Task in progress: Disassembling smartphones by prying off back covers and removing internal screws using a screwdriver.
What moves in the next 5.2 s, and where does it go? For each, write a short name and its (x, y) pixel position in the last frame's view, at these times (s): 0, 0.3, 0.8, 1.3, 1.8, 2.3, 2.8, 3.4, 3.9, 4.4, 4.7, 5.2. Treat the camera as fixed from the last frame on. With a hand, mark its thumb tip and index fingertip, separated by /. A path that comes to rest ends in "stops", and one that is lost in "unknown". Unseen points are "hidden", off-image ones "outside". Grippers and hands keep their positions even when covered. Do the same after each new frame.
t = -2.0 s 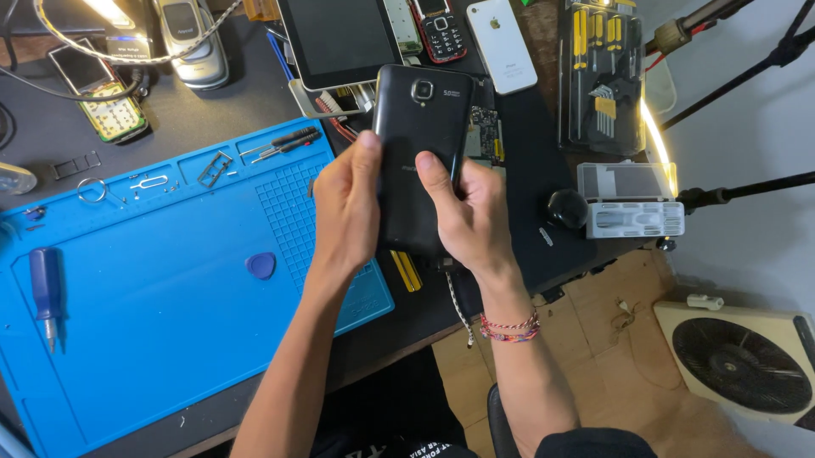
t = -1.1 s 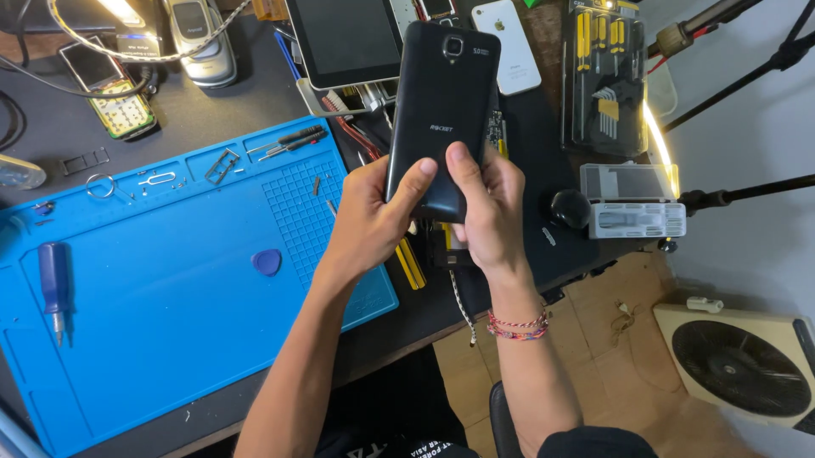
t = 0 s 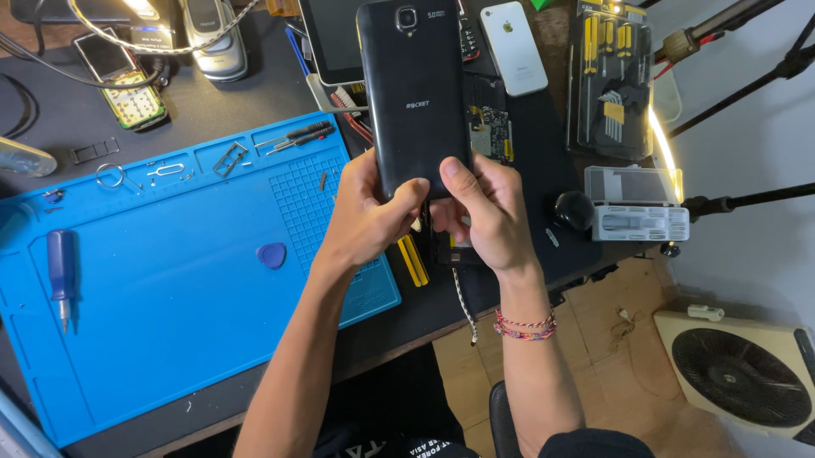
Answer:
black smartphone: (415, 99) (419, 95) (452, 171) (414, 163) (429, 152) (406, 177) (407, 175) (423, 222) (385, 165) (334, 205) (231, 248) (174, 311)
left hand: (418, 188)/(423, 187) (417, 180)/(422, 186) (434, 177)/(435, 212) (407, 145)/(403, 161) (432, 158)/(418, 169) (361, 133)/(386, 165) (363, 135)/(388, 171) (393, 147)/(398, 199) (366, 150)/(375, 176) (332, 236)/(320, 228) (270, 318)/(221, 271) (186, 372)/(167, 330)
right hand: (449, 163)/(433, 195) (444, 171)/(435, 205) (481, 156)/(473, 194) (422, 199)/(428, 204) (451, 137)/(440, 168) (445, 161)/(434, 197) (455, 159)/(456, 215) (466, 149)/(466, 210) (432, 162)/(431, 208) (376, 194)/(359, 194) (278, 234)/(261, 225) (197, 267)/(187, 285)

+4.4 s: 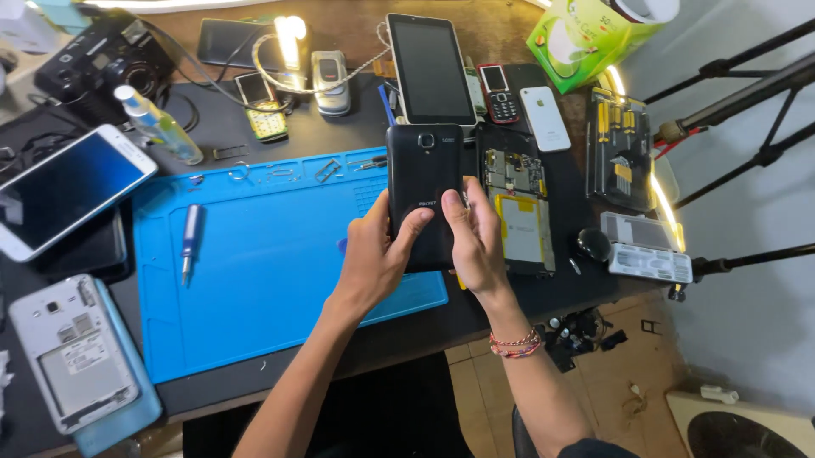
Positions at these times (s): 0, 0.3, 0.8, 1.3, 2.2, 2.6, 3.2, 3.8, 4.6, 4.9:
black smartphone: (425, 196) (361, 209) (308, 253) (266, 288) (51, 322) (11, 329) (34, 316) (93, 303) (52, 322) outside
left hand: (427, 213)/(413, 212) (389, 255)/(355, 222) (317, 293)/(305, 263) (252, 288)/(253, 305) (24, 314)/(38, 356) outside (50, 360)/(18, 412) (66, 372)/(34, 413) outside outside
right hand: (456, 192)/(440, 194) (392, 205)/(375, 202) (327, 225)/(313, 240) (289, 263)/(290, 290) (133, 303)/(144, 341) (121, 314)/(138, 353) (122, 319)/(112, 376) (131, 302)/(143, 279) (116, 313)/(166, 239) (23, 407)/(20, 351)

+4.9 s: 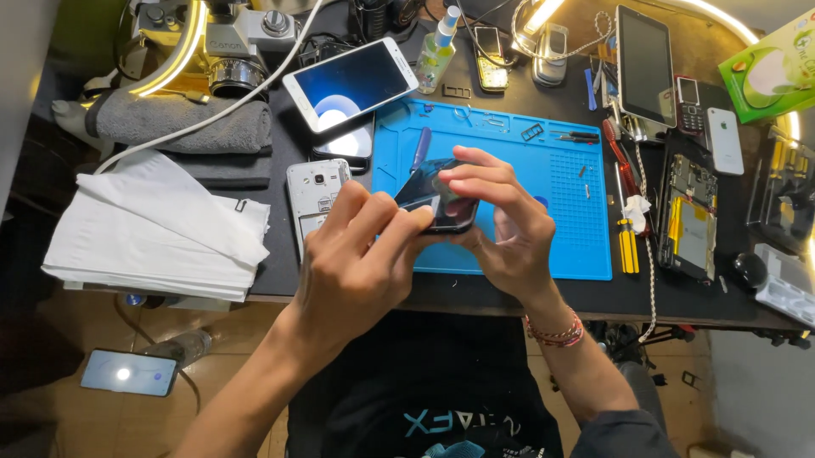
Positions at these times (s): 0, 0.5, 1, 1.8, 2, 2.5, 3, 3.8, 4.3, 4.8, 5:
black smartphone: (430, 198) (437, 218) (438, 216) (444, 219) (455, 210) (433, 216) (388, 160) (332, 88) (337, 73) stops
left hand: (429, 215)/(424, 214) (465, 229)/(456, 211) (470, 221)/(462, 205) (473, 223)/(460, 207) (461, 219)/(432, 212) (434, 205)/(422, 221) (391, 175)/(333, 138) (326, 95)/(291, 57) (335, 129)/(300, 60) (308, 222)/(280, 181) (302, 225)/(276, 185)
right hand: (455, 232)/(455, 189) (485, 232)/(482, 217) (498, 225)/(489, 211) (517, 212)/(498, 205) (524, 208)/(523, 198) (439, 229)/(445, 204) (400, 195)/(395, 167) (354, 125)/(336, 112) (354, 142)/(335, 121) (350, 208)/(341, 153) (346, 214)/(336, 152)

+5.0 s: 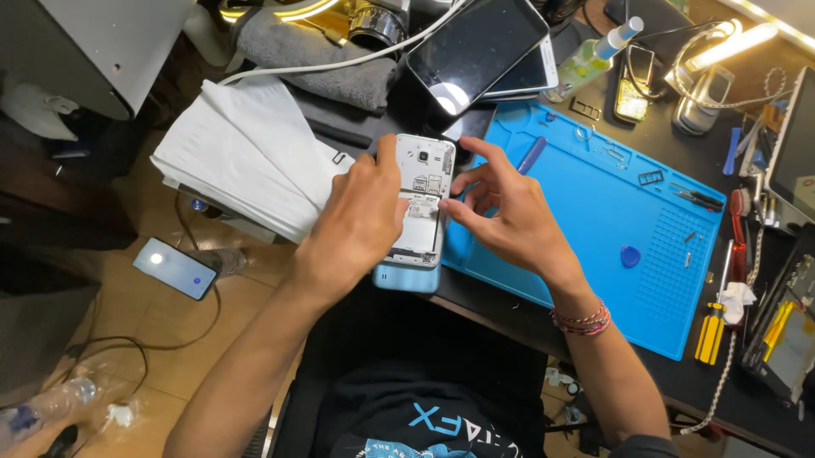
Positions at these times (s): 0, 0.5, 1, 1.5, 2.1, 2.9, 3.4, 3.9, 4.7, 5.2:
white smartphone without back cover: (418, 201) (427, 202) (465, 194) (553, 232) (614, 235) (595, 233) stops
blue-handled screwdriver: (531, 156) (531, 156) (531, 156) (531, 156) (531, 156) (531, 156) (531, 156) (531, 156) (705, 170) (669, 182)
left hand: (398, 200)/(387, 153) (400, 192)/(395, 147) (440, 189)/(441, 125) (529, 219)/(538, 159) (599, 219)/(608, 185) (685, 290)/(706, 264) (643, 233)/(666, 175) (529, 185)/(543, 135) (621, 139)/(695, 97) (599, 149)/(650, 140)
right hand: (448, 205)/(460, 139) (452, 209)/(466, 140) (484, 189)/(488, 125) (572, 228)/(575, 173) (641, 240)/(658, 201) (769, 314)/(766, 296) (704, 286)/(737, 241) (595, 259)/(615, 206) (738, 164)/(730, 160) (694, 166)/(699, 162)

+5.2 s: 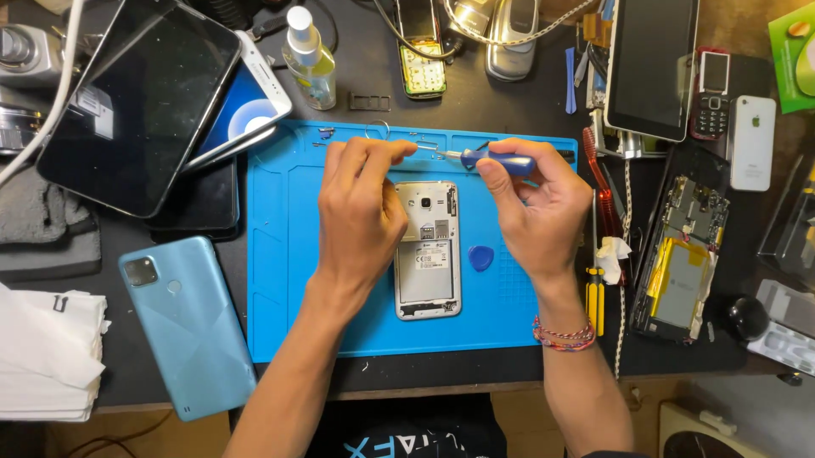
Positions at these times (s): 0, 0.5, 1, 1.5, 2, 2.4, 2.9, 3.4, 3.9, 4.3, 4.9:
blue-handled screwdriver: (493, 160) (493, 167) (494, 174) (493, 174) (494, 175) (506, 172) (503, 180) (502, 191) (499, 188) (489, 188) (487, 183)
left hand: (368, 175)/(414, 150) (389, 180)/(417, 160) (426, 181)/(430, 178) (427, 182)/(425, 185) (426, 183)/(428, 188) (407, 180)/(414, 161) (358, 173)/(390, 151) (347, 176)/(385, 161) (353, 178)/(390, 170) (363, 183)/(395, 176) (366, 185)/(398, 177)
right hand: (483, 159)/(493, 147) (488, 162)/(495, 156) (493, 166)/(491, 164) (492, 168)/(491, 166) (492, 171)/(493, 170) (503, 168)/(511, 161) (490, 172)/(493, 168) (480, 190)/(486, 182) (477, 199)/(483, 181) (463, 202)/(468, 182) (465, 189)/(471, 175)

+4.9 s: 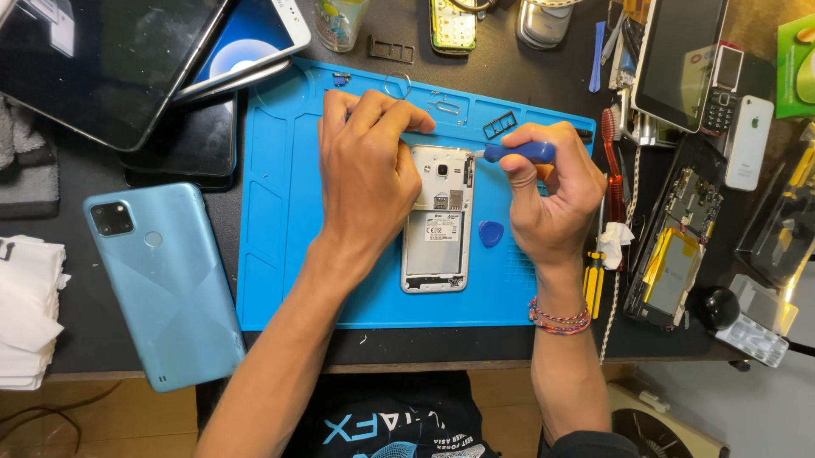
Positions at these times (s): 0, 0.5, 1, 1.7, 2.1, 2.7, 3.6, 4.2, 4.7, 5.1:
blue-handled screwdriver: (516, 153) (521, 150) (495, 133) (486, 152) (500, 156) (485, 149) (487, 143) (486, 148) (489, 160) (484, 153)
left hand: (388, 141)/(426, 136) (503, 160)/(500, 151) (446, 144)/(461, 161) (357, 123)/(402, 93) (357, 123)/(397, 92) (357, 121)/(399, 94) (359, 122)/(401, 95) (361, 123)/(405, 94) (365, 124)/(406, 99) (367, 108)/(408, 102)
right hand: (510, 153)/(508, 141) (492, 159)/(512, 146) (471, 145)/(469, 126) (495, 157)/(490, 134) (480, 169)/(497, 141) (512, 153)/(484, 150) (464, 147)/(482, 128) (517, 145)/(496, 138) (529, 159)/(491, 160) (482, 166)/(474, 155)

